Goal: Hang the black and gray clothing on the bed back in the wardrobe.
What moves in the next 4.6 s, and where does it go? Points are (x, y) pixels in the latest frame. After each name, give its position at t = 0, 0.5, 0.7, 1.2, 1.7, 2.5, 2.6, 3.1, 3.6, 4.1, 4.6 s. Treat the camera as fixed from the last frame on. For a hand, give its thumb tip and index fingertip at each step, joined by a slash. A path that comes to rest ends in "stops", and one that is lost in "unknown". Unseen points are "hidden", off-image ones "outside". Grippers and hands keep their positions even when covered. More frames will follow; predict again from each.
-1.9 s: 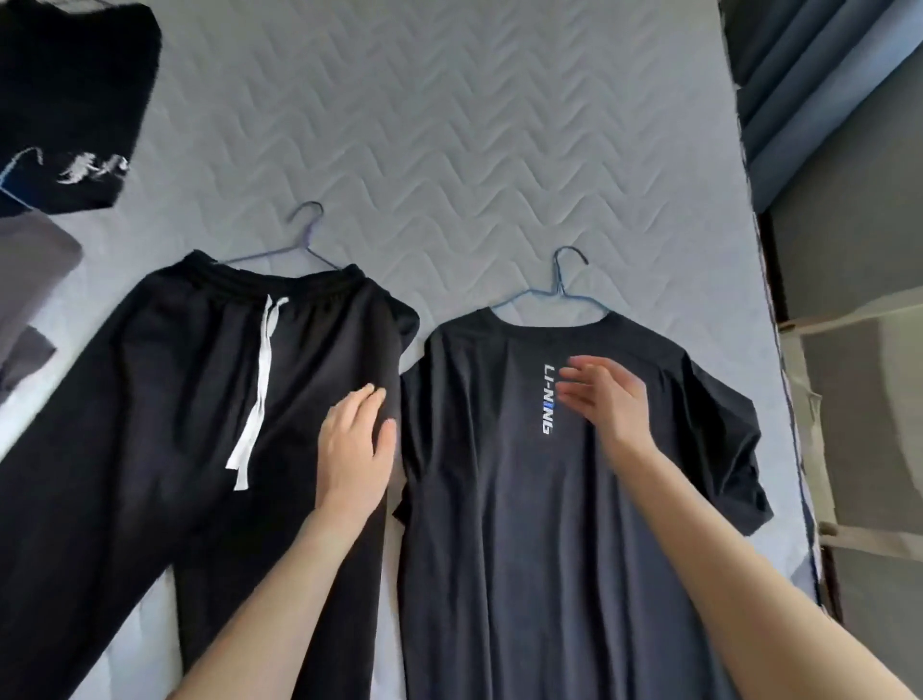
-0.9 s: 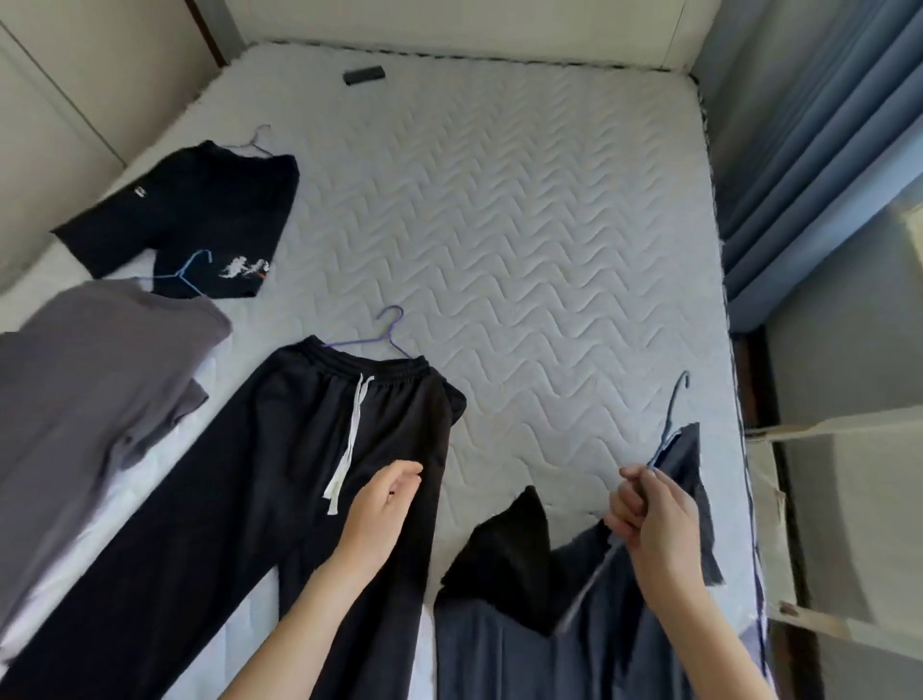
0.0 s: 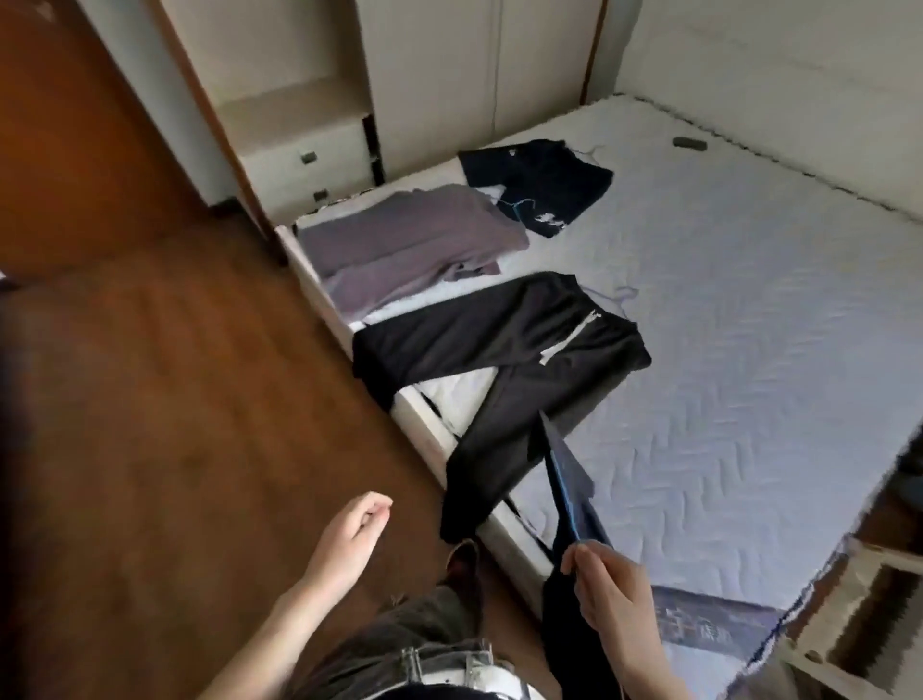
black Li-Ning T-shirt on blue hanger: (574, 606) (276, 514) (193, 464) (146, 341) (129, 219) (198, 137) (214, 131) (261, 137) (315, 138) (428, 252) (431, 268)
gray T-shirt on blue hanger: (404, 245) (404, 245) (404, 245) (404, 245) (404, 245) (404, 245) (404, 245) (404, 245) (404, 245) (404, 245) (450, 234)
right hand: (575, 551)/(573, 581) (306, 485)/(304, 505) (247, 429)/(233, 444) (183, 308)/(174, 317) (159, 199)/(147, 200) (226, 131)/(217, 126) (239, 124)/(230, 119) (264, 111)/(252, 102) (350, 110)/(335, 98) (449, 227)/(441, 226) (452, 239)/(443, 238)

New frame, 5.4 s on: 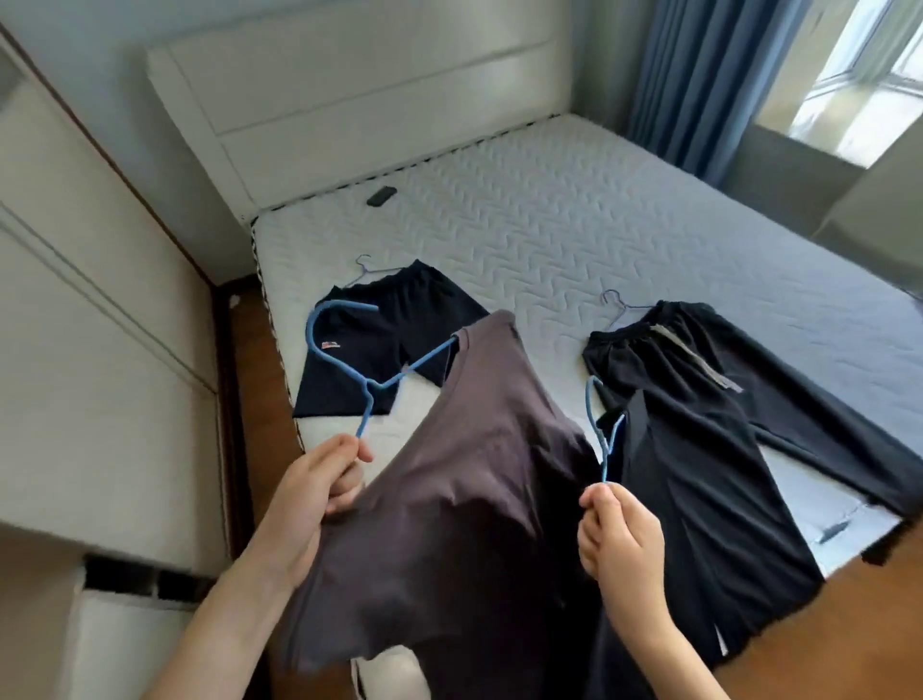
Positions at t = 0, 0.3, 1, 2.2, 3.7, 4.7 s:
black Li-Ning T-shirt on blue hanger: (649, 577) outside outside outside outside outside
gray T-shirt on blue hanger: (469, 548) outside hidden outside outside outside
left hand: (351, 440)/(368, 461) outside unknown
right hand: (597, 492)/(585, 517) (503, 699)/outside unknown

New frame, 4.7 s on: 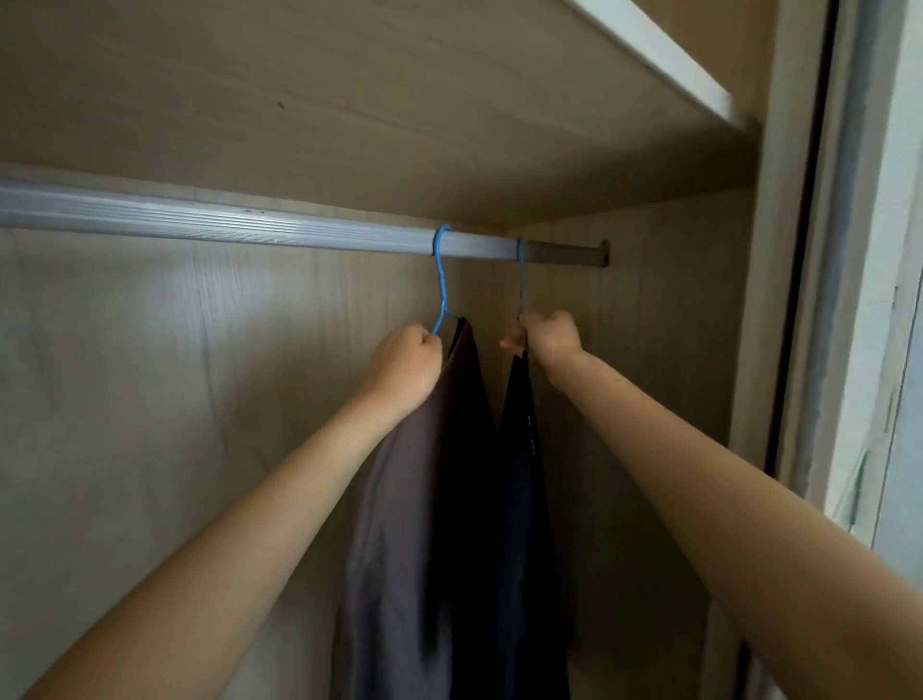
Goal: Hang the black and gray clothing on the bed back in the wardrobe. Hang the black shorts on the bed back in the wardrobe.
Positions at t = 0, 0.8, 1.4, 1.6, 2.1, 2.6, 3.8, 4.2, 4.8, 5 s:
black Li-Ning T-shirt on blue hanger: (531, 548) outside outside outside hidden hidden hidden hidden hidden hidden
gray T-shirt on blue hanger: (418, 548) outside outside hidden hidden hidden hidden hidden hidden hidden
left hand: (430, 340)/(435, 355) outside outside outside outside outside outside outside outside outside

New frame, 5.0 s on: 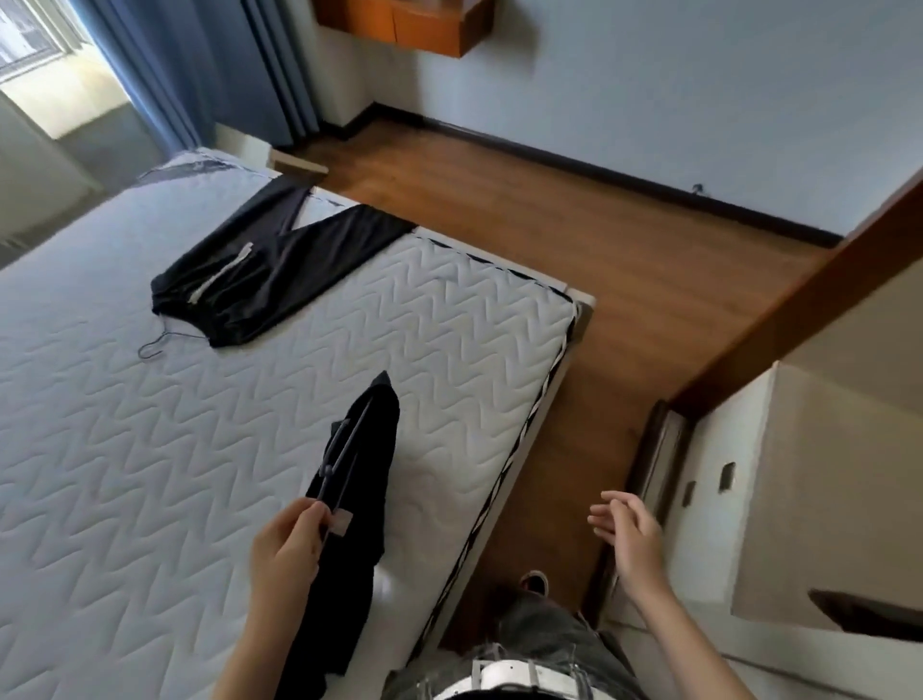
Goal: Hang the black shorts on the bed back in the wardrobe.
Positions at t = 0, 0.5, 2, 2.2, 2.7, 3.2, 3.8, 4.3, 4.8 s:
black printed shorts on purple hanger: (343, 534) (479, 370) (584, 112) (554, 81) (502, 45) (465, 71) (374, 86) (367, 119) (349, 156)
left hand: (320, 512)/(329, 534) (492, 330)/(501, 341) (584, 75)/(597, 70) (556, 42)/(566, 40) (502, 14)/(511, 12) (463, 41)/(468, 33) (363, 56)/(366, 49) (355, 71)/(352, 63) (319, 120)/(314, 111)
right hand: (614, 502)/(596, 500) (699, 339)/(682, 339) (659, 54)/(654, 61) (631, 34)/(627, 41) (527, 2)/(527, 9) (431, 18)/(434, 20) (318, 38)/(322, 43) (244, 74)/(250, 78) (207, 154)/(214, 157)

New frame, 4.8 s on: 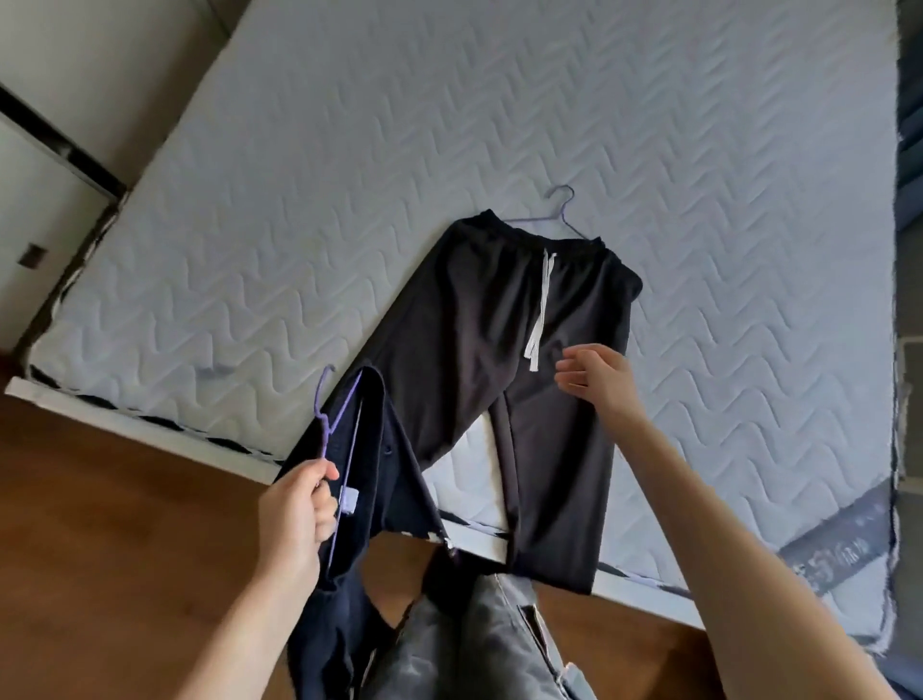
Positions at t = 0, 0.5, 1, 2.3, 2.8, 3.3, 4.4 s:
black drawstring pants on purple hanger: (505, 368) (513, 374) (502, 358) outside outside outside outside
black printed shorts on purple hanger: (353, 527) (408, 426) (396, 454) outside outside outside outside
left hand: (328, 470)/(331, 480) (394, 377)/(404, 376) (354, 399)/(360, 400) outside outside outside outside
right hand: (580, 361)/(562, 359) (572, 233)/(581, 223) (526, 256)/(532, 273) outside outside outside outside

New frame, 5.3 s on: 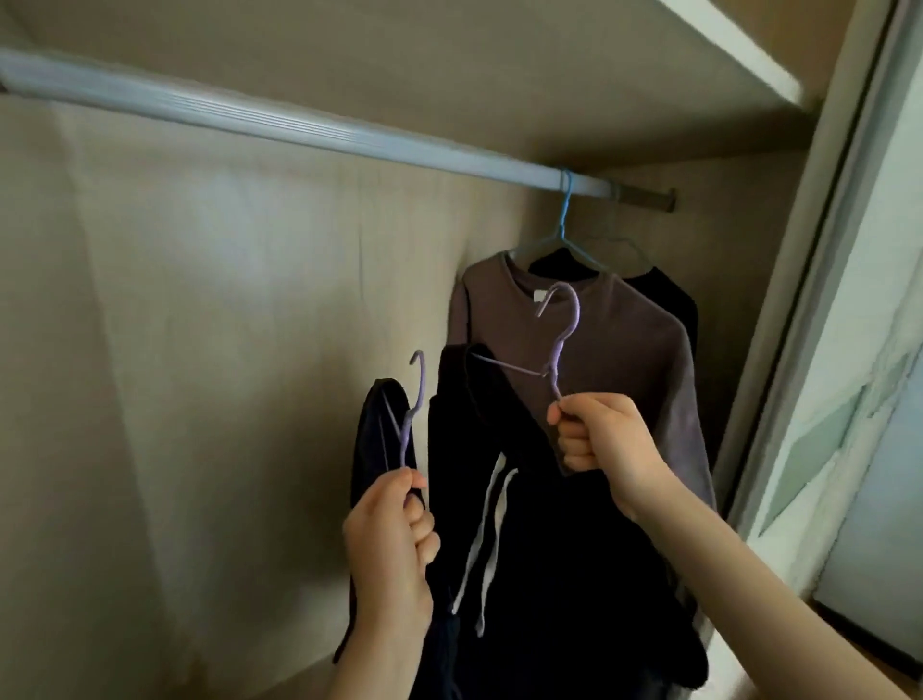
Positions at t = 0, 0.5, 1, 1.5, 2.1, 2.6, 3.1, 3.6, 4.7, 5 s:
black Li-Ning T-shirt on blue hanger: (666, 303) (666, 303) (666, 303) (666, 303) (666, 303) (666, 303) (666, 303) (666, 303) (629, 354) (620, 344)
gray T-shirt on blue hanger: (620, 368) (620, 368) (620, 368) (620, 368) (620, 368) (620, 368) (620, 368) (577, 379) (538, 385) (538, 385)
black drawstring pants on purple hanger: (548, 563) (520, 383) (503, 354) (494, 359) (486, 353) (482, 373) (457, 375) (474, 368) stops
black printed shorts on purple hanger: (389, 534) (425, 394) (421, 364) (400, 376) (371, 370) (387, 357) stops
left hand: (415, 480)/(424, 487) (412, 263)/(427, 266) (380, 230)/(399, 230) (334, 164)/(314, 166) (276, 106)/(248, 129) (277, 111)/(245, 116) (282, 112)/(248, 127) (278, 115)/(232, 129) (283, 112)/(242, 129) (288, 111)/(248, 132)
right hand: (561, 411)/(555, 420) (513, 239)/(516, 242) (471, 237)/(471, 239) (481, 197)/(476, 189) (321, 220)/(340, 215) (457, 239)/(474, 208) (444, 246)/(435, 239) (562, 257)/(553, 249) (601, 255)/(591, 244) (595, 254)/(582, 243)

